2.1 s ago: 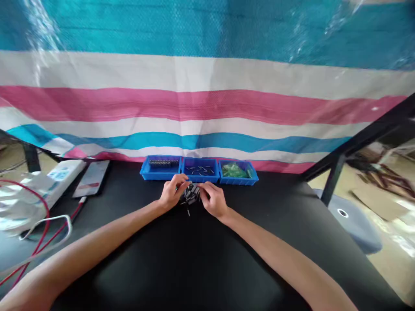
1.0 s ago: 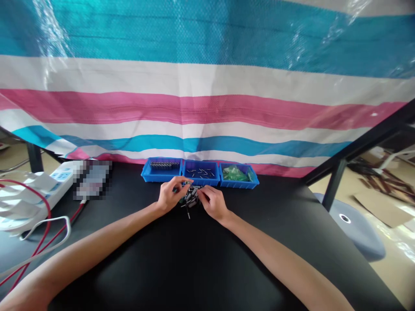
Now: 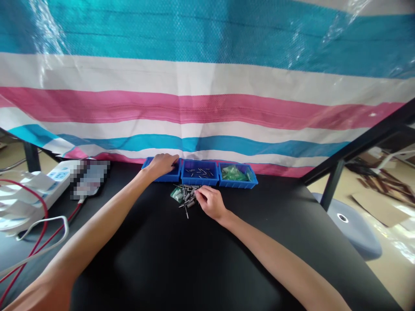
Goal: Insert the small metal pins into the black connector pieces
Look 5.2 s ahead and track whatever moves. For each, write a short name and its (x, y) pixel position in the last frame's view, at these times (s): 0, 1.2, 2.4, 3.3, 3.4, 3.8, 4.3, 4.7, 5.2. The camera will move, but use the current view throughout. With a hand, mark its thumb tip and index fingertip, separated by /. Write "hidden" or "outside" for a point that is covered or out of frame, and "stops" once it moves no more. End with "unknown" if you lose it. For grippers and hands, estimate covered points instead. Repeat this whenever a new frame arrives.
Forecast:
left hand: (174, 166)/(174, 163) (186, 185)/(183, 186) (191, 191)/(193, 188) (188, 190)/(189, 188) (188, 190)/(188, 189) (186, 189)/(191, 186) (184, 187)/(189, 181) (187, 189)/(188, 181) (188, 190)/(190, 188)
right hand: (197, 192)/(196, 198) (188, 220)/(186, 217) (205, 187)/(200, 186) (197, 188)/(198, 191) (198, 188)/(199, 190) (200, 187)/(197, 189) (200, 189)/(196, 188) (195, 193)/(192, 193) (197, 190)/(195, 192)

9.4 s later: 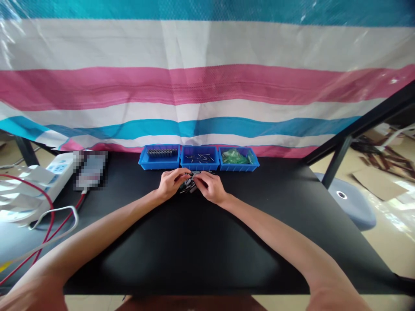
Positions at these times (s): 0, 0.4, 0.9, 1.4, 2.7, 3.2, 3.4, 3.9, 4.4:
black connector piece: (191, 175) (187, 174) (183, 172) (188, 173) (178, 170) hidden hidden hidden (193, 169)
left hand: (188, 175)/(188, 171) (187, 176)/(189, 174) (182, 173)/(187, 171) (184, 174)/(189, 171) (179, 172)/(180, 168) unknown
right hand: (196, 179)/(192, 180) (198, 178)/(195, 178) (195, 178)/(193, 180) (197, 177)/(193, 173) (192, 193)/(193, 188) (194, 174)/(194, 173) (195, 173)/(195, 173) (195, 174)/(195, 173) (200, 170)/(197, 168)

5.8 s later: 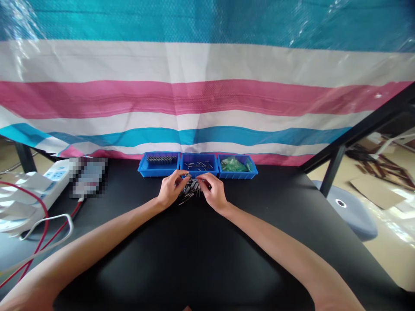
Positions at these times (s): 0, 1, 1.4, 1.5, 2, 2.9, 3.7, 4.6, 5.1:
black connector piece: (190, 176) (192, 182) (192, 180) (191, 181) (185, 181) (190, 182) (184, 182) (190, 181) (186, 182)
right hand: (200, 180)/(196, 180) (193, 188)/(190, 184) (197, 182)/(193, 182) (196, 183)/(193, 184) (199, 181)/(194, 185) (196, 186)/(192, 183) (197, 183)/(194, 185) stops

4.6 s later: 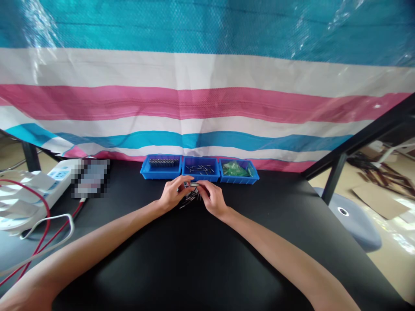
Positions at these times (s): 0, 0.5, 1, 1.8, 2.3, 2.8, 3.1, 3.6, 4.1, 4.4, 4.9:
black connector piece: (191, 184) (187, 185) (190, 186) (191, 184) (186, 184) (191, 186) (189, 185) (172, 154) (176, 161) stops
left hand: (193, 189)/(193, 180) (191, 187)/(191, 182) (191, 189)/(190, 181) (192, 187)/(192, 183) (191, 187)/(191, 183) (191, 188)/(191, 185) (189, 186)/(191, 183) (179, 154)/(178, 153) (176, 162)/(176, 159) (176, 163)/(176, 159) (188, 177)/(187, 177)
right hand: (198, 188)/(194, 185) (199, 186)/(195, 188) (194, 192)/(192, 187) (201, 187)/(199, 182) (202, 188)/(196, 183) (202, 188)/(196, 187) (202, 188)/(195, 187) (201, 189)/(194, 188) (200, 189)/(194, 189) (200, 189)/(194, 189) (187, 205)/(186, 204)

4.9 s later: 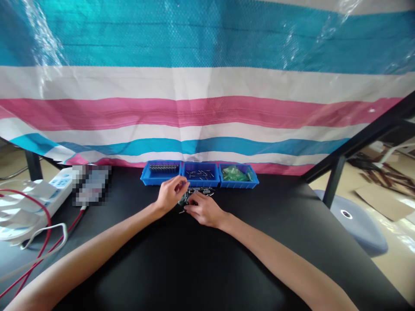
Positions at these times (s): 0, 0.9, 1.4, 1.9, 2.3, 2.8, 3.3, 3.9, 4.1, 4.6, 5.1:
left hand: (188, 182)/(187, 183) (190, 190)/(191, 190) (192, 192)/(192, 190) stops
right hand: (188, 210)/(186, 210) (198, 193)/(195, 194) (199, 191)/(196, 191) (200, 190)/(200, 190) (199, 191)/(201, 192) (199, 192)/(202, 195) (199, 191)/(201, 191) (200, 190)/(203, 194) stops

